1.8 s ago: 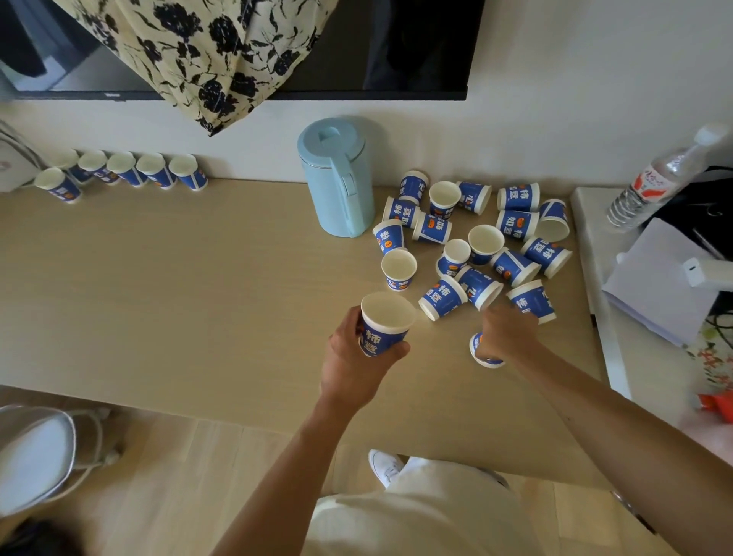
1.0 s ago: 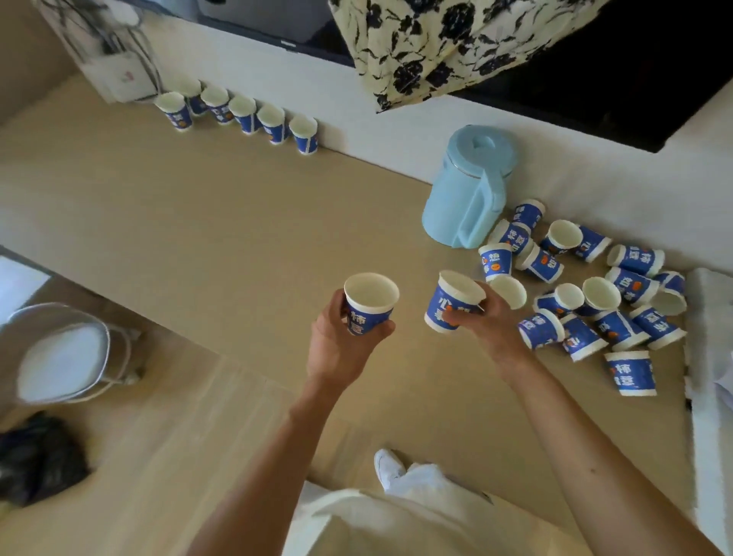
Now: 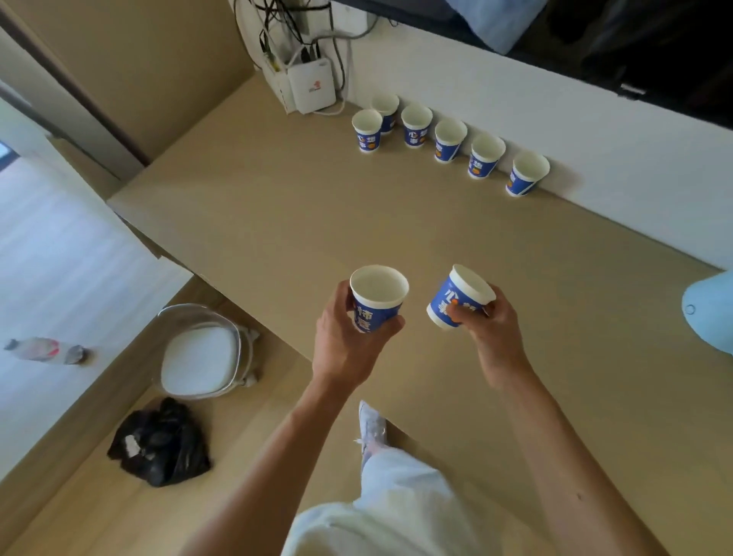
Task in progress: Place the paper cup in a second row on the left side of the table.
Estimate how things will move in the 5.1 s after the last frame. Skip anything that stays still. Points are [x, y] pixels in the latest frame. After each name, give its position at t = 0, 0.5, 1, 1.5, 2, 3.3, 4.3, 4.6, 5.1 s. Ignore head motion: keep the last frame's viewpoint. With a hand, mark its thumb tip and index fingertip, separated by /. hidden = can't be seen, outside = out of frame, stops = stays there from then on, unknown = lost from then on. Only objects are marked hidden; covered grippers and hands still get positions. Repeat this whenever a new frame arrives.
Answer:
blue and white paper cup: [377, 298] [338, 204] [337, 186] [340, 182] [341, 178] [432, 166] stops
blue and white paper cup: [459, 297] [409, 220] [389, 177] [398, 149] stops
left hand: [400, 318]/[373, 286] [355, 227]/[339, 198] [349, 206]/[342, 182] [348, 204]/[348, 180] [349, 200]/[350, 176] [380, 195]/[382, 182] [367, 196]/[371, 186] [356, 194]/[355, 186] [354, 217]/[358, 206]
right hand: [448, 308]/[459, 282] [396, 228]/[419, 214] [375, 189]/[401, 176] [388, 160]/[411, 147] [391, 158]/[415, 142] [416, 177]/[439, 161] [428, 186]/[456, 171] [427, 212]/[452, 203] [444, 259]/[471, 251]

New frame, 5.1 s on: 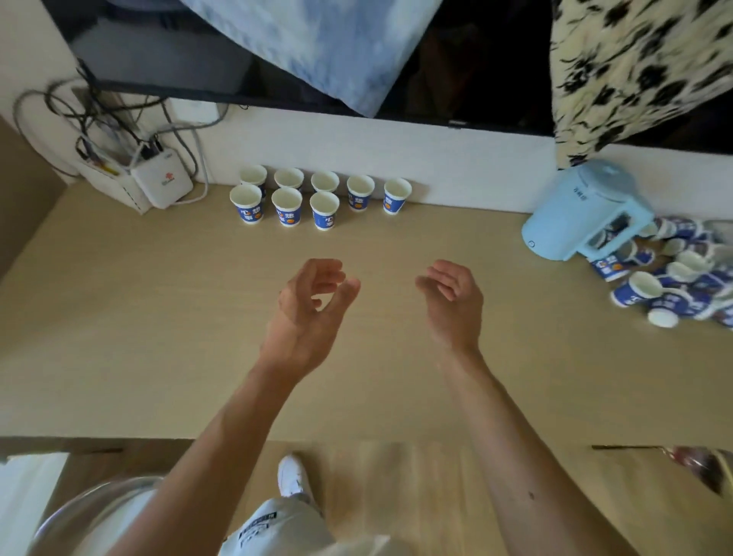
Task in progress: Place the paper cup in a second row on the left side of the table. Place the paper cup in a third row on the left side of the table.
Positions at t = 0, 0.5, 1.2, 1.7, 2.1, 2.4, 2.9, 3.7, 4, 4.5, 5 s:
blue and white paper cup: [669, 310] [669, 310] [669, 310] [669, 310] [669, 310] [659, 302] [719, 291] [729, 299] [722, 310] [713, 309] [715, 376]
blue and white paper cup: [637, 289] [637, 289] [637, 289] [637, 289] [637, 289] [637, 289] [637, 289] [637, 289] [638, 287] [669, 293] [680, 326]
left hand: [354, 278]/[345, 269] [681, 378]/[660, 361] outside outside outside outside outside outside/[721, 290] outside/[717, 301] outside/[714, 296] outside/[710, 358]
right hand: [418, 280]/[433, 265] [715, 384]/outside outside outside [668, 296]/[686, 309] [656, 295]/[676, 310] [718, 300]/[728, 281] [655, 305]/[661, 280] [633, 298]/[641, 283] [663, 308]/[658, 282] [671, 348]/[673, 303]

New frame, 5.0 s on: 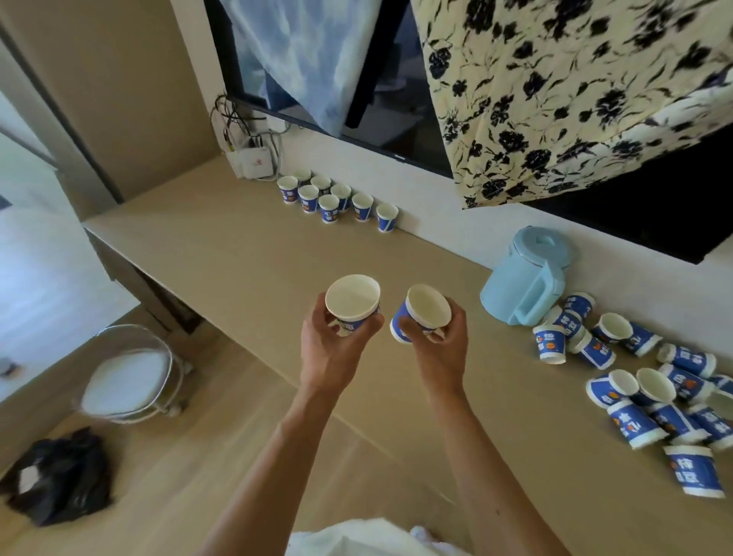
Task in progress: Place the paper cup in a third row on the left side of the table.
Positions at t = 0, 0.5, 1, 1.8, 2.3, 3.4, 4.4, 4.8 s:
blue and white paper cup: [353, 303] [245, 287] [227, 215] [285, 211] [297, 220] [314, 222] [372, 229] [375, 228]
blue and white paper cup: [420, 313] [341, 292] [324, 238] [327, 230] [347, 219] stops
left hand: [381, 317]/[358, 292] [275, 301]/[252, 277] [246, 228]/[234, 211] [293, 223]/[290, 207] [302, 233]/[303, 218] [315, 234]/[321, 221] [309, 235]/[316, 225] [308, 236]/[316, 225]
right hand: [400, 323]/[432, 299] [325, 299]/[355, 284] [312, 242]/[337, 236] [316, 234]/[337, 229] [338, 223]/[356, 217] [314, 246]/[330, 228] [363, 236]/[381, 227] [366, 236]/[385, 227]

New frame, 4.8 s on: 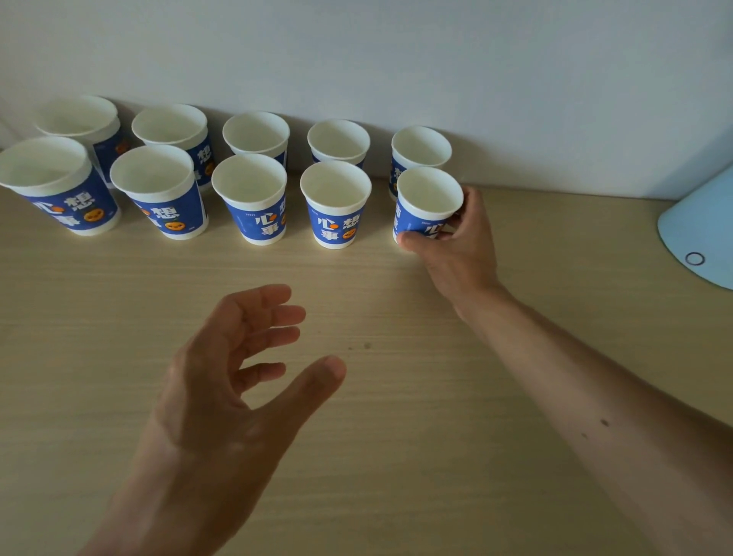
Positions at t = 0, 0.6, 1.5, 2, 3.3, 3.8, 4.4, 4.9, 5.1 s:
left hand: [340, 386]/[303, 296] [339, 408]/[303, 305] unknown
right hand: [399, 236]/[435, 194] [462, 280]/[513, 232] unknown

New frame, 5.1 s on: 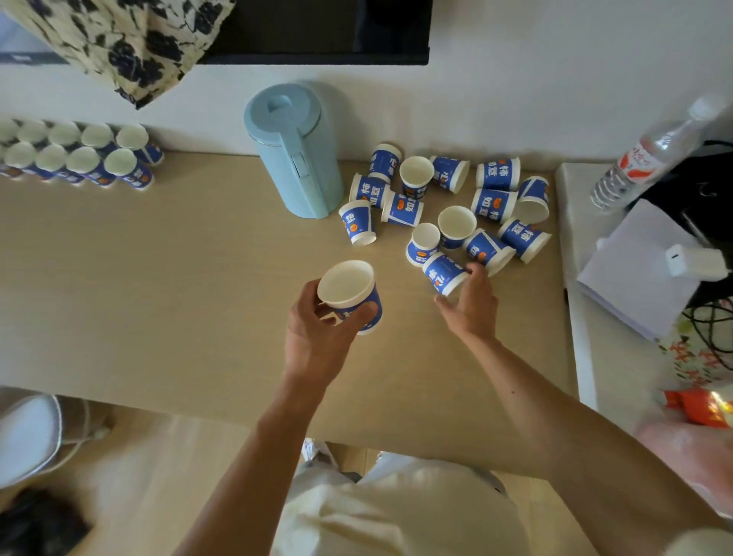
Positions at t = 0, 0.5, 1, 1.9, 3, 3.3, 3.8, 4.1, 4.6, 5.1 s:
blue and white paper cup: [352, 295] [298, 312] [83, 374] outside outside outside outside outside outside outside
blue and white paper cup: [447, 275] [399, 283] [220, 311] outside outside outside outside stops
left hand: [374, 309]/[346, 284] [320, 329]/[294, 303] [113, 389]/[95, 356] outside outside outside outside outside outside outside
right hand: [437, 296]/[469, 267] [389, 290]/[419, 259] [201, 333]/[229, 276] outside outside outside outside outside outside outside

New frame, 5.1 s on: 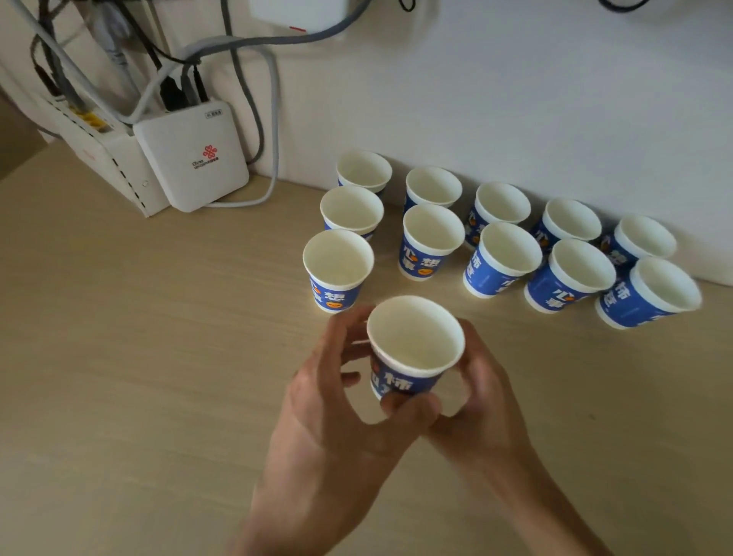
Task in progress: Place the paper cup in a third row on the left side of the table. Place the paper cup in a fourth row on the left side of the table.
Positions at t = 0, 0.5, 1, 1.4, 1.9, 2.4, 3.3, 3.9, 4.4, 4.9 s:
blue and white paper cup: [411, 347] [424, 294] [426, 289] [421, 293] stops
left hand: [438, 412]/[393, 316] [413, 449]/[373, 363] [395, 462]/[357, 372] [405, 524]/[357, 406] unknown
right hand: [387, 402]/[410, 321] [395, 326]/[430, 283] [395, 320]/[437, 276] [425, 370]/[486, 319] outside unknown

